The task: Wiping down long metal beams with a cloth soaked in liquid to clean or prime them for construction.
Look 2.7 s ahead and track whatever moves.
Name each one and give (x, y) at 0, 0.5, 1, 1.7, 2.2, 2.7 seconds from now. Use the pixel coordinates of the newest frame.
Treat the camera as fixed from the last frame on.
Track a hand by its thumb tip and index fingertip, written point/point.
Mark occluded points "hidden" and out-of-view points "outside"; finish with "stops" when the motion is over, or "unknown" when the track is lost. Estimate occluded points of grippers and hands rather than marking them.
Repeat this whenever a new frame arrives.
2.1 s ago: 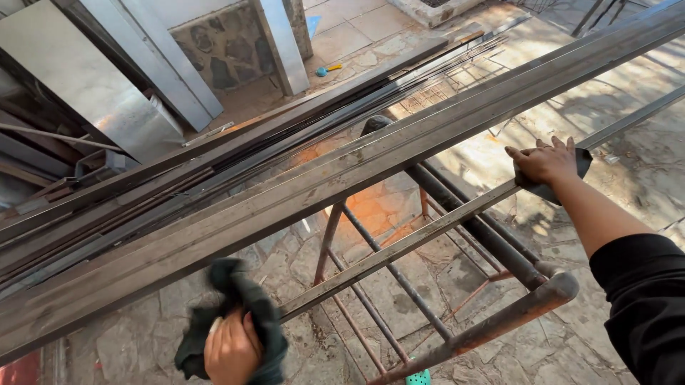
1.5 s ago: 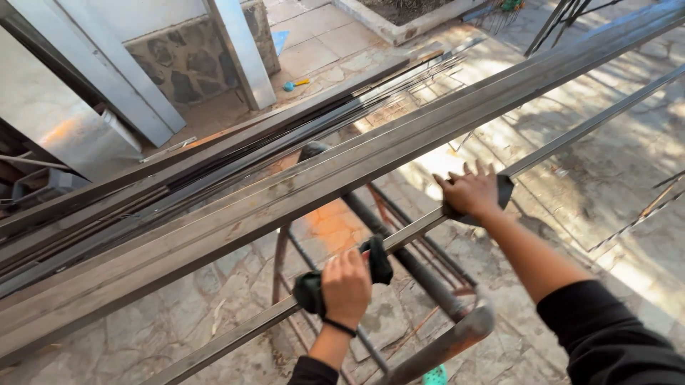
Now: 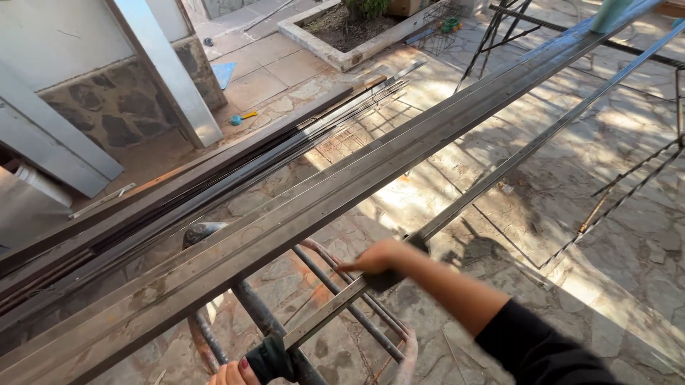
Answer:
dark green cloth rag: (268, 361) hidden hidden (306, 315) (419, 233) (417, 233)
black sandpaper sheet: (394, 265) (385, 271) (464, 202) (477, 194) (518, 163) (526, 155)
right hand: (335, 277)/(357, 270) (318, 272)/(328, 246) (411, 190)/(416, 184) (429, 192)/(424, 179) (478, 165)/(473, 147) (486, 146)/(483, 128)

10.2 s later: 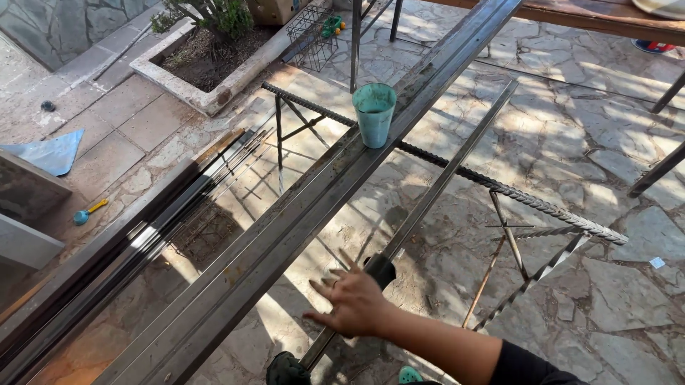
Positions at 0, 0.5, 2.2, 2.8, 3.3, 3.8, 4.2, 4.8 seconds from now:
dark green cloth rag: hidden (310, 345) hidden hidden (410, 218) (443, 165) (474, 125) outside
black sandpaper sheet: (371, 278) (405, 238) (426, 205) (478, 148) (505, 97) (595, 112) (657, 193) outside
right hand: (301, 317)/(310, 285) (341, 245)/(352, 230) (371, 234)/(377, 192) (426, 157)/(435, 136) (493, 81)/(505, 69) (591, 101)/(611, 72) (656, 174)/(678, 163) outside

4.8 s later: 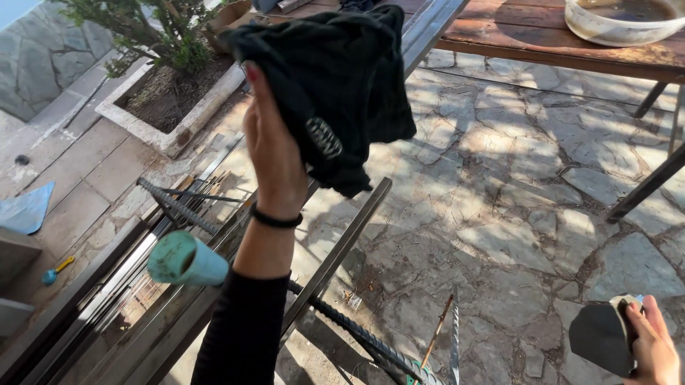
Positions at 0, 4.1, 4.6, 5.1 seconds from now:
dark green cloth rag: (332, 91) (375, 212) (419, 161) (366, 198)
black sandpaper sheet: (604, 336) (174, 332) stops
long narrow steel tube: (334, 260) hidden hidden (286, 336)
right hand: (629, 306)/(644, 301) (338, 202)/(357, 182) (416, 126)/(429, 141) (332, 198)/(344, 181)

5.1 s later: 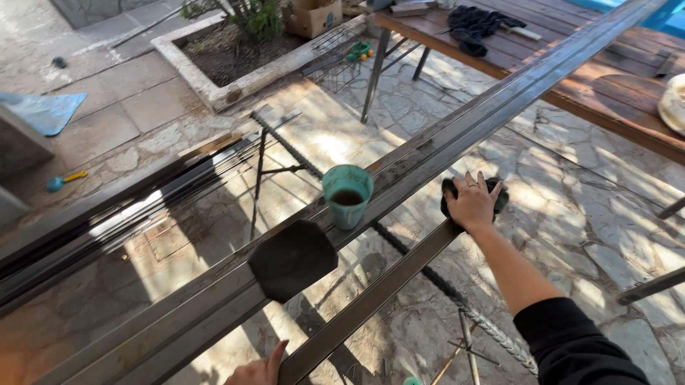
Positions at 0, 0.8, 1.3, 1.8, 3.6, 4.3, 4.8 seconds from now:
dark green cloth rag: (474, 199) (288, 382) (288, 383) (317, 364) (399, 276) outside outside
long narrow steel tube: (369, 302) outside stops
left hand: (286, 371)/(274, 342) (223, 352)/(243, 337) outside (350, 345)/(320, 331) (411, 273)/(408, 252) outside outside
right hand: (442, 188)/(452, 178) outside (294, 354)/(297, 329) (366, 341)/(367, 313) (508, 267)/(512, 248) (487, 286)/(476, 264) (443, 342)/(442, 319)

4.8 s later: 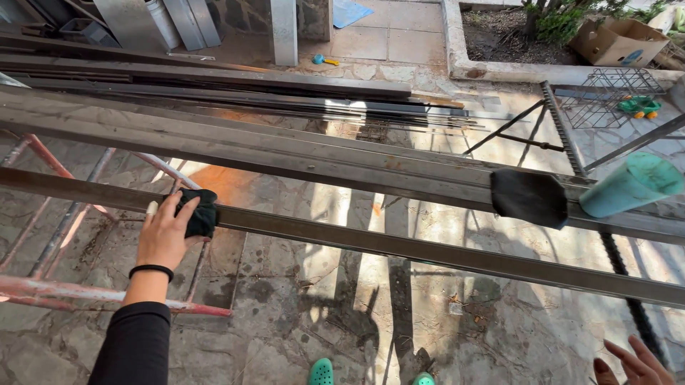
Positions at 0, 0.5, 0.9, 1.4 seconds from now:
dark green cloth rag: (196, 213) (277, 207) (316, 234) (304, 227)
left hand: (199, 237)/(199, 199) (281, 238)/(276, 183) (315, 265)/(308, 201) (212, 274)/(163, 255)

